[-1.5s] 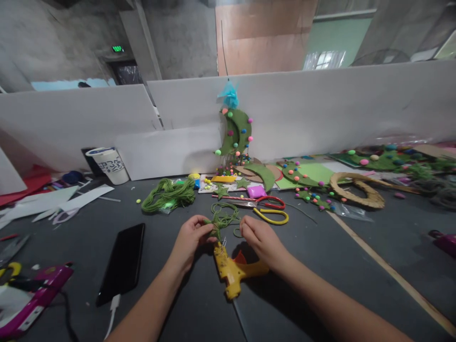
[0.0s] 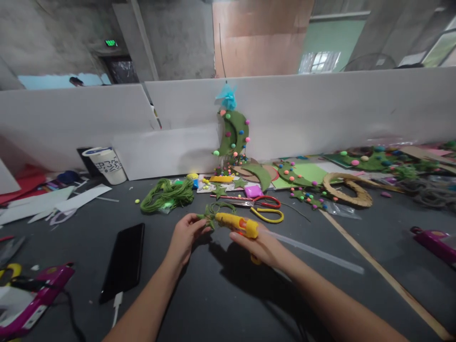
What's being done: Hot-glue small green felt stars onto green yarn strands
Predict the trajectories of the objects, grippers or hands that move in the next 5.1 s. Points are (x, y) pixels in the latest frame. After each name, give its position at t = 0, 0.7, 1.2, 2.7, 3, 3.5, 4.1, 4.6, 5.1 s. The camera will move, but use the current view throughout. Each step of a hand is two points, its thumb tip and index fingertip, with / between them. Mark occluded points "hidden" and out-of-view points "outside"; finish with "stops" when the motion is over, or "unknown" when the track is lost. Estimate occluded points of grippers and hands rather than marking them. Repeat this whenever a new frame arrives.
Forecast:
right hand: (233, 233)/(231, 233) (230, 236)/(230, 238) (231, 237)/(234, 242) (232, 237)/(238, 244) stops

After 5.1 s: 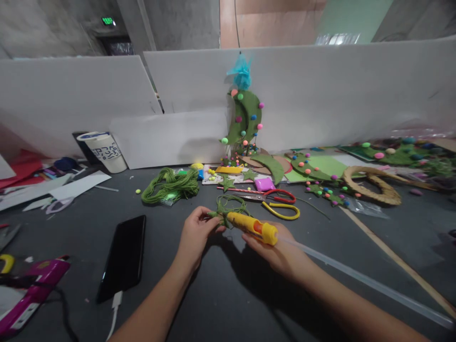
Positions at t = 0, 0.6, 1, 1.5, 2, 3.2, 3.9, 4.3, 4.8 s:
yellow hot glue gun: (255, 227) (254, 227) (239, 252) (241, 260) stops
small green star: (222, 217) (220, 215) (198, 202) (226, 219) (239, 236) (236, 236) (238, 237) (239, 237) (241, 242)
left hand: (224, 218)/(215, 219) (221, 216)/(215, 217) (201, 204)/(194, 206) (227, 221)/(220, 220) (237, 241)/(235, 233) (238, 237)/(235, 235) (237, 240)/(239, 239) (239, 241)/(238, 240) (240, 243)/(241, 241)
right hand: (246, 235)/(253, 246) (246, 236)/(251, 244) (244, 264)/(243, 256) (252, 236)/(240, 227) (255, 232)/(245, 226) (248, 235)/(247, 237) (248, 236)/(245, 233) (248, 238)/(244, 237) (251, 240)/(250, 245)

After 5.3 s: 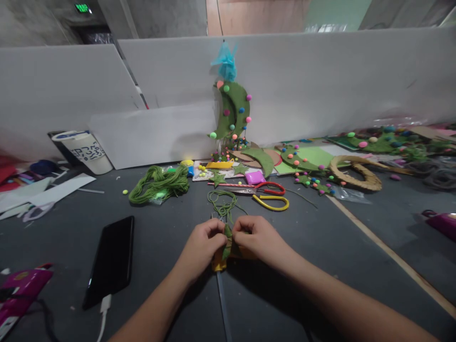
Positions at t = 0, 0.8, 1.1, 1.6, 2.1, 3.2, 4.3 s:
yellow hot glue gun: (224, 259) (224, 259) (224, 259) (224, 259) (224, 259) (224, 259) (249, 217)
small green star: (227, 241) (226, 245) (226, 250) (227, 247) (227, 247) (188, 194) (204, 206)
left hand: (224, 242)/(228, 240) (225, 243)/(228, 243) (226, 239)/(226, 245) (227, 246)/(228, 245) (223, 245)/(226, 245) (186, 196)/(182, 197) (202, 205)/(198, 206)
right hand: (237, 238)/(236, 243) (236, 242)/(237, 247) (240, 244)/(236, 248) (238, 244)/(235, 248) (236, 241)/(229, 243) (244, 233)/(233, 207) (241, 230)/(236, 229)

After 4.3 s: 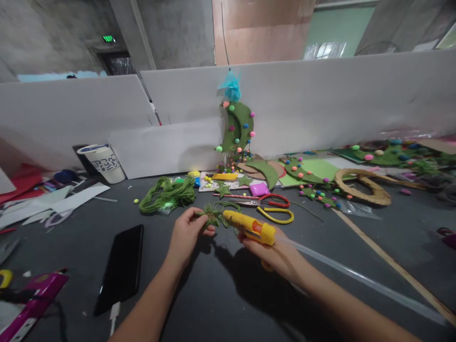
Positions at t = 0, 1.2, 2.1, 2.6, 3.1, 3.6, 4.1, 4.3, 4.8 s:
left hand: (209, 215)/(205, 216) (218, 222)/(213, 225) (219, 222)/(214, 224) (219, 222)/(214, 224) (218, 221)/(211, 222) stops
right hand: (246, 241)/(241, 240) (240, 241)/(241, 248) (240, 242)/(243, 250) (240, 241)/(244, 250) (241, 240)/(245, 247) (242, 239)/(246, 246) (241, 240)/(249, 250) stops

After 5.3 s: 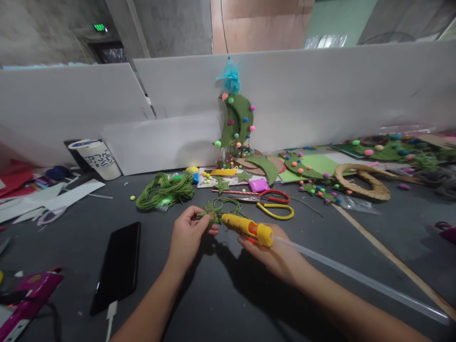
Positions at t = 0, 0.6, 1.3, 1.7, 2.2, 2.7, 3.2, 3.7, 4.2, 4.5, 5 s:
yellow hot glue gun: (249, 229) (250, 228) (228, 267) (239, 270) stops
small green star: (212, 213) (213, 213) (200, 209) (238, 259) (231, 245) (232, 239) (232, 239) (236, 240) (237, 245) (236, 249) (238, 253)
left hand: (213, 215)/(205, 216) (214, 215)/(206, 217) (200, 209)/(196, 211) (233, 253)/(231, 251) (232, 243)/(231, 241) (236, 235)/(231, 234) (233, 236)/(228, 234) (236, 240)/(232, 239) (237, 242)/(233, 241) (236, 245)/(233, 244) (239, 249)/(237, 249)
right hand: (241, 240)/(247, 248) (241, 240)/(247, 248) (242, 279)/(233, 266) (252, 235)/(235, 218) (249, 242)/(240, 244) (242, 237)/(241, 240) (241, 238)/(240, 239) (246, 236)/(245, 238) (247, 237)/(246, 244) (246, 241)/(247, 246) (246, 245)/(246, 249)

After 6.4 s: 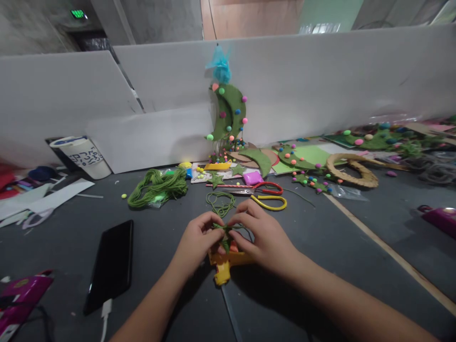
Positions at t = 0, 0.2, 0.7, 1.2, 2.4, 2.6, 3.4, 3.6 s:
left hand: (226, 231)/(224, 228) (226, 230)/(222, 227) (228, 232)/(225, 231) (227, 233)/(226, 232) (234, 232)/(229, 236) stops
right hand: (235, 232)/(229, 228) (234, 231)/(230, 231) (238, 228)/(241, 233) (238, 231)/(240, 234) (240, 235)/(238, 235) stops

